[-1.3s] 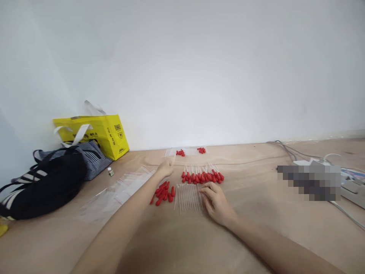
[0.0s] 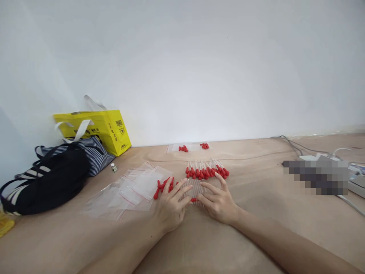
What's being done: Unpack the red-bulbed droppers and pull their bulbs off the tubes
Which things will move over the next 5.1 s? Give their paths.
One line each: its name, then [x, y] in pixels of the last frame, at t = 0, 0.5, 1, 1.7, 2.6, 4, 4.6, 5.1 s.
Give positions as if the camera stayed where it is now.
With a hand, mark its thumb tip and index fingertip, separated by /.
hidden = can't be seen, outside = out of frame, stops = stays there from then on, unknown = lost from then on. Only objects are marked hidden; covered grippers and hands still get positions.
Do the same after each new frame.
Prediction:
red rubber bulb: [193, 200] [193, 203] [191, 203] [156, 196] hidden hidden hidden hidden
clear glass dropper tube: [201, 200] [199, 203] [198, 203] [209, 191] hidden hidden hidden hidden
red rubber bulb: hidden hidden hidden hidden [191, 169] [192, 202] [194, 207] [181, 200]
clear glass dropper tube: hidden hidden hidden hidden hidden [199, 202] [202, 206] [213, 193]
left hand: [188, 200]/[192, 201] [187, 204]/[190, 208] [184, 203]/[188, 206] [156, 188]/[149, 192] [195, 169]/[189, 172] [190, 203]/[194, 201] [190, 207]/[191, 208] [177, 199]/[180, 198]
right hand: [204, 198]/[197, 200] [202, 200]/[199, 201] [207, 199]/[204, 200] [214, 189]/[208, 190] [215, 185]/[211, 188] [202, 202]/[194, 202] [205, 205]/[200, 206] [218, 194]/[215, 194]

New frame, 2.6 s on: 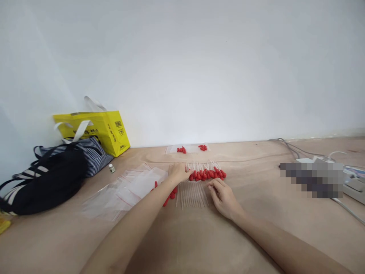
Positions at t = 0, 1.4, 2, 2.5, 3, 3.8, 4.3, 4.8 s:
red rubber bulb: [189, 171] [189, 204] [191, 209] [178, 202] [150, 196] hidden hidden hidden
clear glass dropper tube: hidden [196, 204] [198, 208] [210, 195] [209, 191] hidden hidden hidden
red rubber bulb: hidden [162, 156] [162, 156] [162, 156] [162, 156] [162, 156] [164, 154] [176, 196]
clear glass dropper tube: hidden [170, 161] [170, 161] [170, 161] [170, 161] [170, 161] [172, 150] [187, 194]
left hand: [193, 171]/[187, 174] [187, 205]/[190, 203] [186, 209]/[187, 210] [174, 201]/[177, 200] [152, 188]/[146, 190] [158, 169]/[160, 169] [165, 155]/[164, 153] [176, 197]/[177, 197]
right hand: [211, 187]/[208, 190] [199, 204]/[191, 204] [201, 207]/[196, 208] [215, 196]/[211, 197] [215, 192]/[207, 190] [208, 194]/[202, 198] [207, 198]/[202, 200] [203, 202]/[199, 187]

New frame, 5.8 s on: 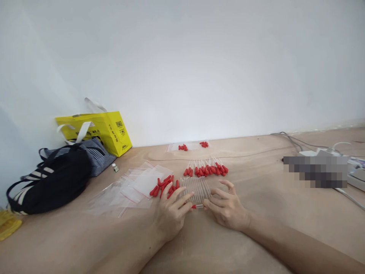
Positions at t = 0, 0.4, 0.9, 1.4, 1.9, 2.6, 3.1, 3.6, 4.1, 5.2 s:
red rubber bulb: [193, 206] [165, 185] [163, 191] hidden hidden hidden hidden hidden hidden hidden
clear glass dropper tube: [201, 206] [212, 181] [208, 189] hidden hidden hidden hidden hidden hidden hidden
red rubber bulb: hidden [186, 173] [186, 173] [186, 173] [187, 172] [189, 197] [191, 199] [193, 202] [194, 205] [194, 206]
clear glass dropper tube: hidden hidden hidden hidden [190, 163] [199, 193] [198, 199] [199, 202] [200, 204] [199, 206]
left hand: [187, 203]/[191, 206] [167, 187]/[172, 181] [172, 187]/[169, 188] [178, 177]/[176, 178] [187, 169]/[181, 174] [186, 197]/[186, 198] [190, 199]/[193, 198] [190, 203]/[189, 206] [190, 206]/[189, 207] [192, 205]/[192, 208]
right hand: [211, 202]/[207, 203] [217, 187]/[208, 182] [211, 188]/[206, 186] [211, 187]/[205, 187] [213, 185]/[207, 185] [206, 193]/[200, 185] [205, 196]/[197, 197] [207, 199]/[201, 202] [208, 201]/[203, 205] [206, 203]/[202, 204]

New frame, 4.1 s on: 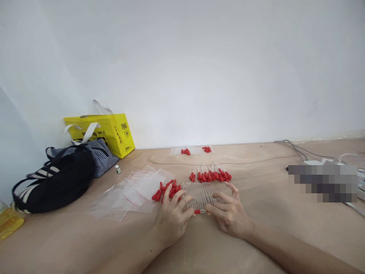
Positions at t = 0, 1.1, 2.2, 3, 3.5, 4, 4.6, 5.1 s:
red rubber bulb: [197, 212] [197, 212] [154, 187] hidden hidden hidden hidden hidden
clear glass dropper tube: [204, 211] [203, 212] [200, 189] hidden hidden hidden hidden hidden
red rubber bulb: [191, 177] [191, 177] [191, 177] [187, 187] [184, 196] [195, 202] [195, 209] [162, 182]
clear glass dropper tube: hidden hidden hidden hidden [197, 192] [201, 202] [202, 208] [208, 186]
left hand: [193, 212]/[192, 214] [195, 211]/[195, 214] [161, 183]/[160, 187] unknown
right hand: [212, 208]/[207, 212] [209, 210]/[206, 211] [203, 196]/[199, 201] [215, 191]/[211, 193] [209, 197]/[205, 185] [202, 202]/[197, 200] [206, 206]/[204, 207] [215, 195]/[205, 186]

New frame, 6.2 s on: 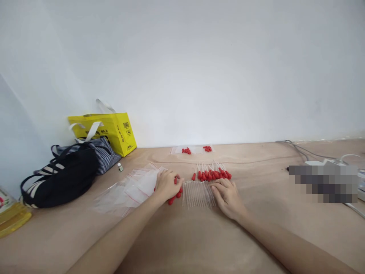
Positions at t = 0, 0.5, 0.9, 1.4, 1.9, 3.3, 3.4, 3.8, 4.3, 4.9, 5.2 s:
red rubber bulb: [194, 177] [186, 181] [178, 185] [194, 198] [197, 202] [158, 181] [160, 180] [147, 181] hidden hidden hidden
clear glass dropper tube: [197, 168] [195, 174] [193, 181] [202, 198] [203, 202] [209, 185] [209, 186] [210, 190] hidden hidden hidden
red rubber bulb: hidden hidden hidden hidden hidden hidden hidden hidden [197, 173] [180, 190] [191, 202]
clear glass dropper tube: hidden hidden hidden hidden hidden hidden hidden hidden hidden [194, 184] [198, 201]
right hand: [214, 188]/[210, 190] [218, 183]/[216, 190] [214, 188]/[209, 182] [206, 196]/[198, 195] [204, 200]/[204, 203] [214, 192]/[207, 191] [212, 192]/[207, 193] [214, 189]/[209, 191] [220, 183]/[218, 191] [215, 188]/[211, 179] [200, 207]/[196, 197]

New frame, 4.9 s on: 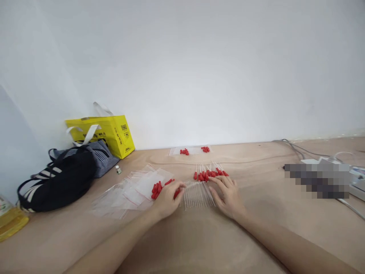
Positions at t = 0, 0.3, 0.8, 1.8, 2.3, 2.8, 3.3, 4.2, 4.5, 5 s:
red rubber bulb: [177, 191] [188, 203] [190, 203] [161, 183] [151, 188] [148, 192] hidden hidden hidden hidden
clear glass dropper tube: [191, 185] [195, 202] [195, 203] [202, 186] [195, 190] hidden hidden hidden hidden hidden
red rubber bulb: hidden hidden hidden hidden hidden [225, 176] [224, 174] [202, 192] [199, 200] [218, 190]
clear glass dropper tube: hidden hidden hidden hidden hidden [219, 168] [218, 167] [191, 194] [193, 200] [182, 194]
left hand: [183, 190]/[186, 187] [190, 204]/[193, 205] [190, 204]/[193, 202] [160, 187]/[164, 182] [155, 187]/[153, 187] [148, 183]/[148, 186] [154, 185]/[155, 187] [190, 195]/[194, 194] [188, 198]/[190, 203] [180, 197]/[183, 202]
right hand: [212, 189]/[208, 180] [197, 208]/[193, 198] [199, 203]/[193, 201] [206, 195]/[197, 189] [198, 195]/[193, 197] [202, 187]/[201, 187] [214, 174]/[215, 176] [205, 194]/[200, 191] [202, 200]/[199, 201] [218, 191]/[215, 195]

